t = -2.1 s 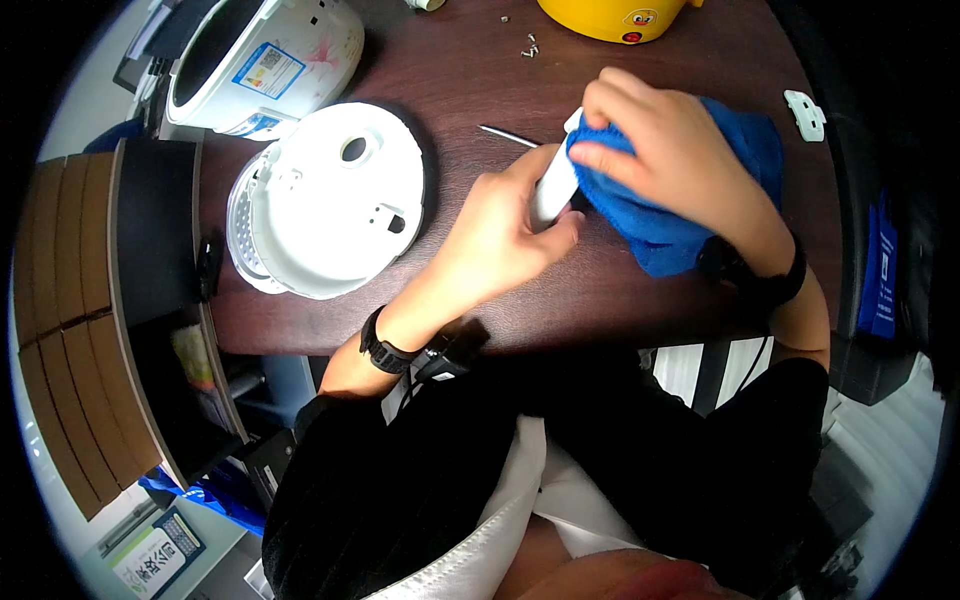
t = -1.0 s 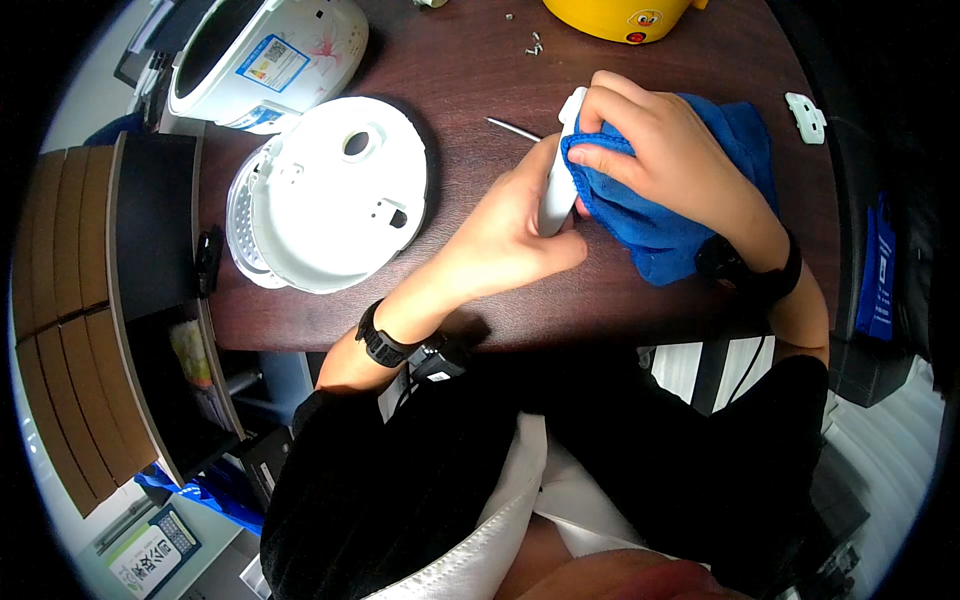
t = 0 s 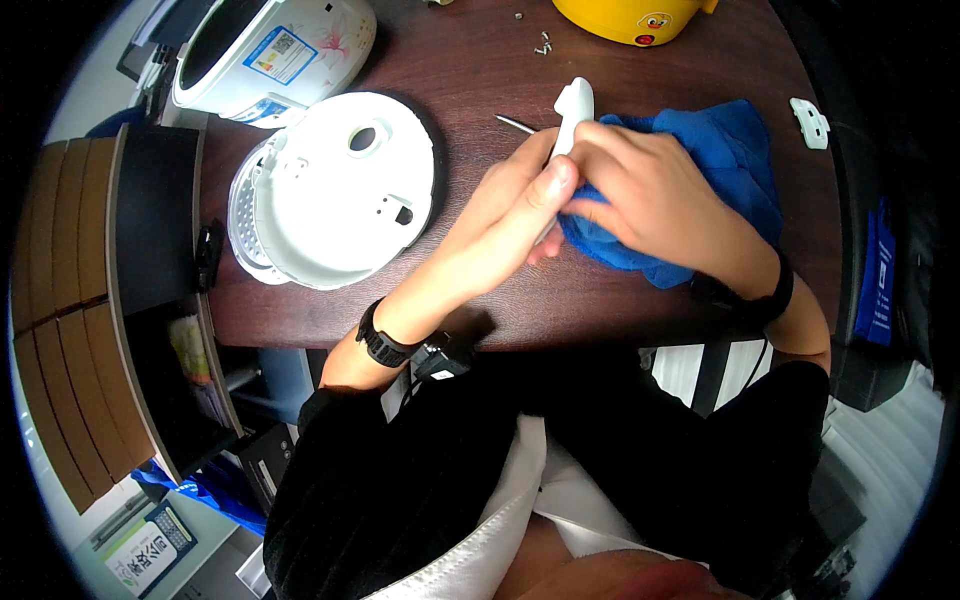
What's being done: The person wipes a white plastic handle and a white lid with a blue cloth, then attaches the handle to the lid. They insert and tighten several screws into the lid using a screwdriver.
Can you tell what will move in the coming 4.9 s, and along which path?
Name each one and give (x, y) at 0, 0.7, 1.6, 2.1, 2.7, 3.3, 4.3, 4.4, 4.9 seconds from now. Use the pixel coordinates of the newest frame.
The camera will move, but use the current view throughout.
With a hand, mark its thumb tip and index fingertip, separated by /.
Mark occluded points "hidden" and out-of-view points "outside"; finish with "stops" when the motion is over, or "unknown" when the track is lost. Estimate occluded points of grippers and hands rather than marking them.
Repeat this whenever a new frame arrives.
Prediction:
white plastic handle: (566, 142) (548, 138) (489, 154) (446, 127) (511, 121) (585, 117) (581, 117) (597, 132) (596, 148)
blue cloth: (708, 168) (709, 147) (693, 148) (679, 166) (681, 196) (708, 171) (703, 151) (715, 151) (700, 175)
left hand: (551, 147)/(583, 164) (546, 133)/(565, 126) (414, 91)/(480, 134) (311, 94)/(391, 95) (394, 77)/(481, 74) (567, 161)/(564, 176) (556, 149)/(564, 188) (590, 179)/(584, 184) (593, 197)/(566, 191)
right hand: (570, 211)/(583, 176) (727, 45)/outside (567, 215)/(546, 174) (626, 172)/(599, 121) (622, 177)/(611, 127) (707, 108)/(688, 66) (701, 45)/(705, 16) (713, 61)/(723, 3) (669, 79)/(663, 56)

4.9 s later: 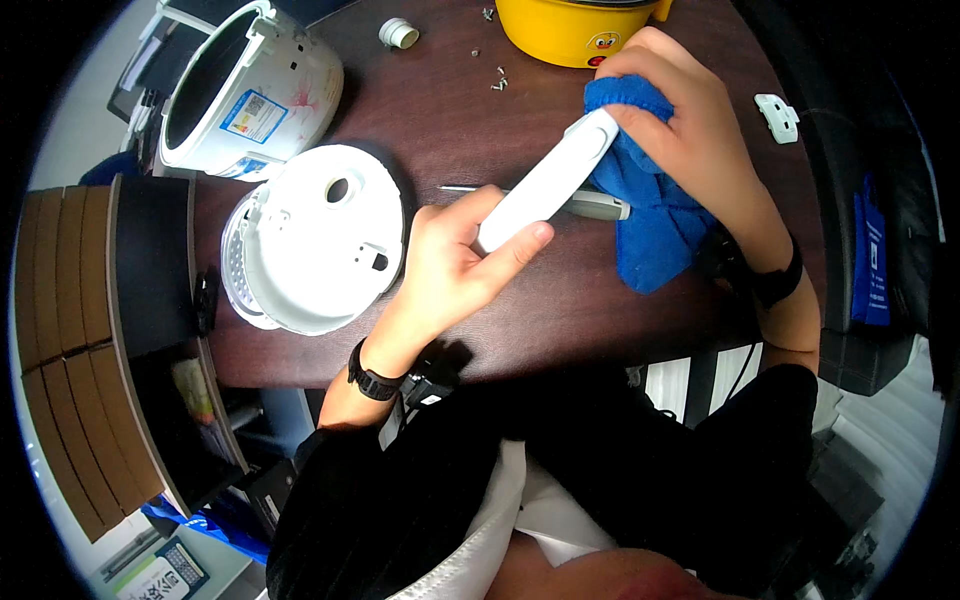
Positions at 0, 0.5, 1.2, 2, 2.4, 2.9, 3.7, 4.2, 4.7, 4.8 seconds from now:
white plastic handle: (546, 183) (447, 144) (447, 156) (424, 146) (479, 132) (489, 170) (457, 161) (441, 166) (446, 163) (453, 150)
blue cloth: (653, 195) (649, 166) (611, 181) (627, 157) (619, 156) (586, 175) (791, 154) (888, 284) (792, 221) (722, 203)
left hand: (545, 232)/(522, 228) (419, 150)/(463, 187) (443, 163)/(486, 153) (422, 148)/(472, 148) (448, 151)/(516, 195) (465, 150)/(519, 200) (430, 150)/(482, 164) (418, 151)/(465, 165) (423, 155)/(462, 174) (432, 151)/(479, 156)
right hand: (613, 102)/(605, 79) (642, 61)/(630, 52) (594, 127)/(577, 83) (564, 224)/(539, 197) (534, 250)/(497, 216) (588, 160)/(565, 94) unknown

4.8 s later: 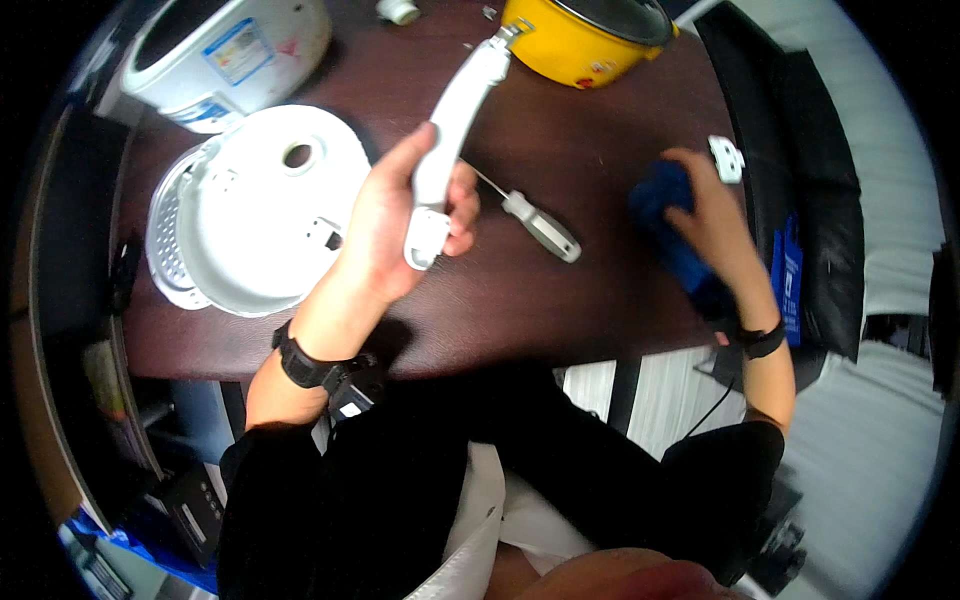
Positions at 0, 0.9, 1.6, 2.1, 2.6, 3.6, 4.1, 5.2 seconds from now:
white plastic handle: (449, 135) (506, 157) (478, 155) (468, 139) (424, 128) (407, 133) (437, 124) (403, 134)
blue cloth: (672, 225) (572, 178) (449, 234) (433, 278) (442, 304) (550, 260) (427, 285) (466, 272)
left hand: (427, 131)/(473, 146) (494, 148)/(521, 159) (443, 120)/(518, 133) (442, 112)/(507, 112) (428, 109)/(452, 111) (403, 94)/(430, 80) (441, 109)/(496, 114) (401, 93)/(448, 116)
right hand: (674, 208)/(671, 155) (582, 176)/(576, 128) (543, 183)/(520, 135) (491, 234)/(475, 182) (532, 258)/(510, 200) (505, 334)/(450, 302) (489, 232)/(468, 174) (543, 198)/(534, 140)

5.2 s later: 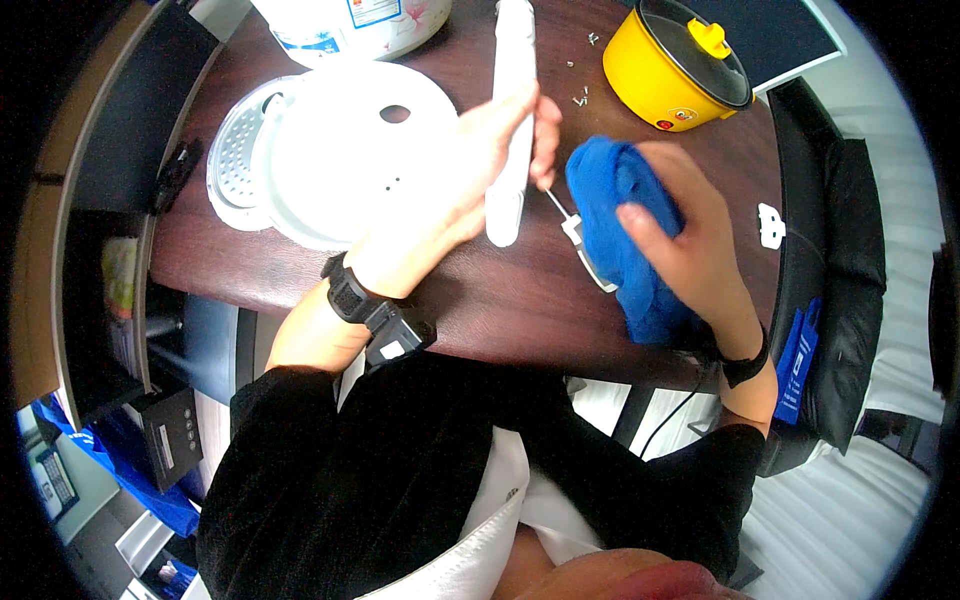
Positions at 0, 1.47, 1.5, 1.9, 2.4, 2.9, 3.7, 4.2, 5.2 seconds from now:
white plastic handle: (513, 120) (531, 143) (538, 148) (544, 165) (651, 205) (742, 192) (728, 158) stops
blue cloth: (622, 225) (726, 259) (751, 285) (751, 285) (751, 285) (751, 285) (702, 258) (796, 265) (784, 228)
round white plastic lid: (355, 153) (355, 153) (355, 153) (355, 153) (355, 153) (355, 153) (360, 156) (529, 145) (593, 188)
left hand: (523, 85)/(555, 118) (562, 153)/(557, 153) (566, 154)/(559, 154) (581, 161)/(568, 163) (611, 237)/(622, 204) (260, 166)/(248, 145) (263, 175)/(267, 147) (423, 124)/(440, 81) (523, 186)/(551, 74)
right hand: (625, 211)/(630, 160) (747, 231)/(759, 197) (738, 230)/(750, 194) (657, 220)/(662, 181) (654, 186)/(643, 199) (739, 157)/(742, 191) (693, 279)/(719, 220) (773, 227)/(791, 165) (689, 209)/(707, 146)

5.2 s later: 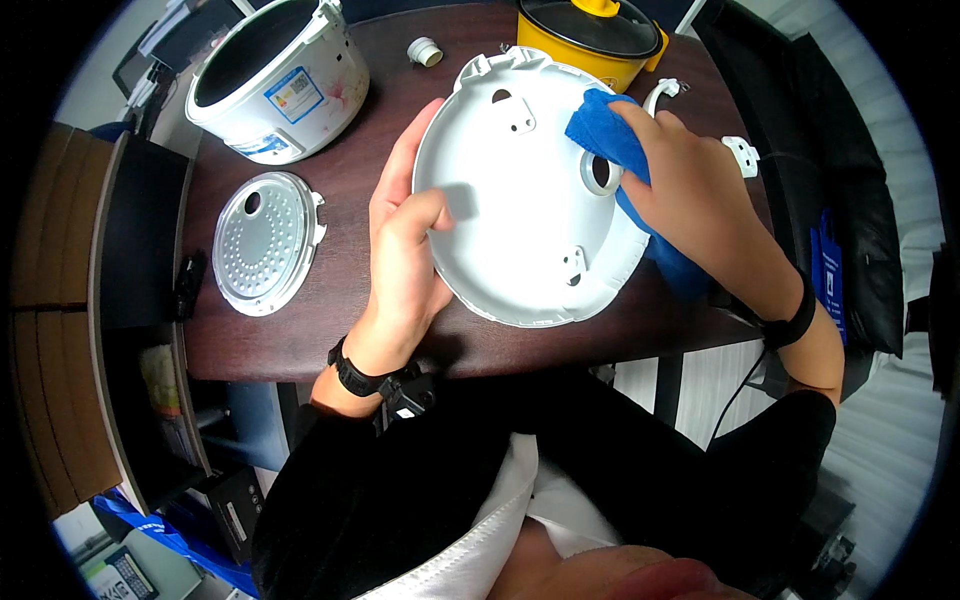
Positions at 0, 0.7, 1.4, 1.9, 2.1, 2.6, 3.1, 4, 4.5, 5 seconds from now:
blue cloth: (618, 150) (568, 137) (581, 196) (597, 251) (611, 250) (578, 250) (570, 264) (501, 247) (513, 265) (487, 248)
round white plastic lid: (531, 189) (535, 193) (519, 184) (490, 169) (488, 170) (476, 171) (479, 168) (475, 169) (475, 167) (480, 177)
left hand: (452, 214)/(447, 108) (465, 214)/(457, 109) (452, 220)/(439, 101) (411, 203)/(397, 100) (407, 194)/(404, 102) (400, 192)/(396, 105) (401, 191)/(393, 98) (402, 182)/(395, 106) (396, 177)/(393, 113) (402, 181)/(400, 119)
right hand: (631, 172)/(624, 106) (601, 156)/(584, 90) (599, 203)/(581, 124) (606, 243)/(584, 188) (608, 206)/(604, 159) (580, 221)/(562, 191) (575, 232)/(554, 202) (546, 231)/(508, 180) (564, 245)/(531, 209) (556, 203)/(524, 171)

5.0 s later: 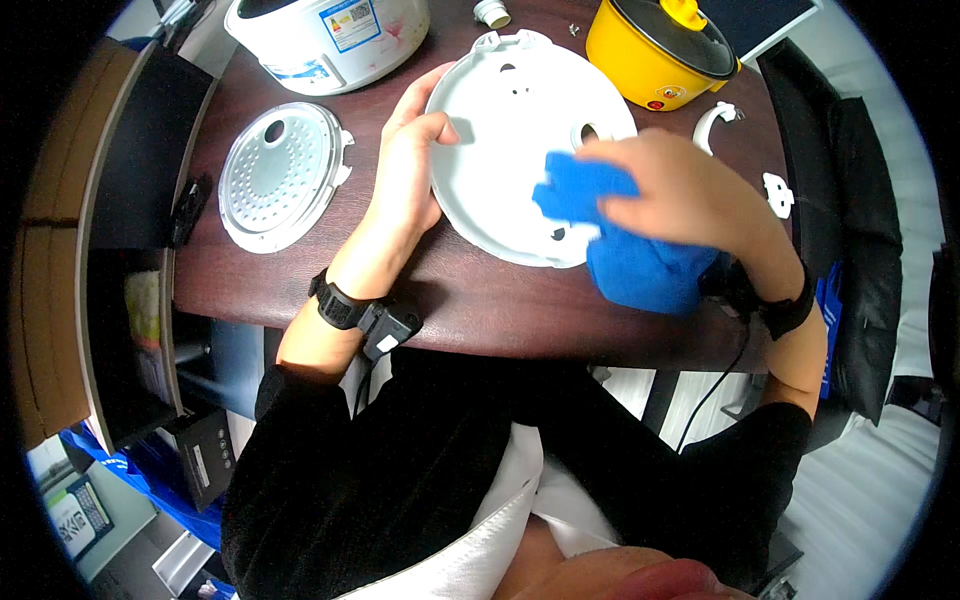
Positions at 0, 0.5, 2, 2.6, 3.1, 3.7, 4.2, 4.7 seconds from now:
blue cloth: (627, 240) (575, 205) (583, 253) (557, 226) (588, 254) (570, 221) (581, 246) (584, 249)
left hand: (453, 135)/(463, 71) (455, 139)/(461, 69) (434, 88)/(468, 79) (424, 92)/(458, 84) (453, 93)/(466, 77) stops
right hand: (613, 197)/(586, 156) (543, 153)/(518, 115) (510, 195)/(489, 169) (485, 172)/(457, 135) (578, 226)/(527, 208) (492, 129)/(472, 110) (572, 211)/(546, 205) (520, 176)/(515, 165)

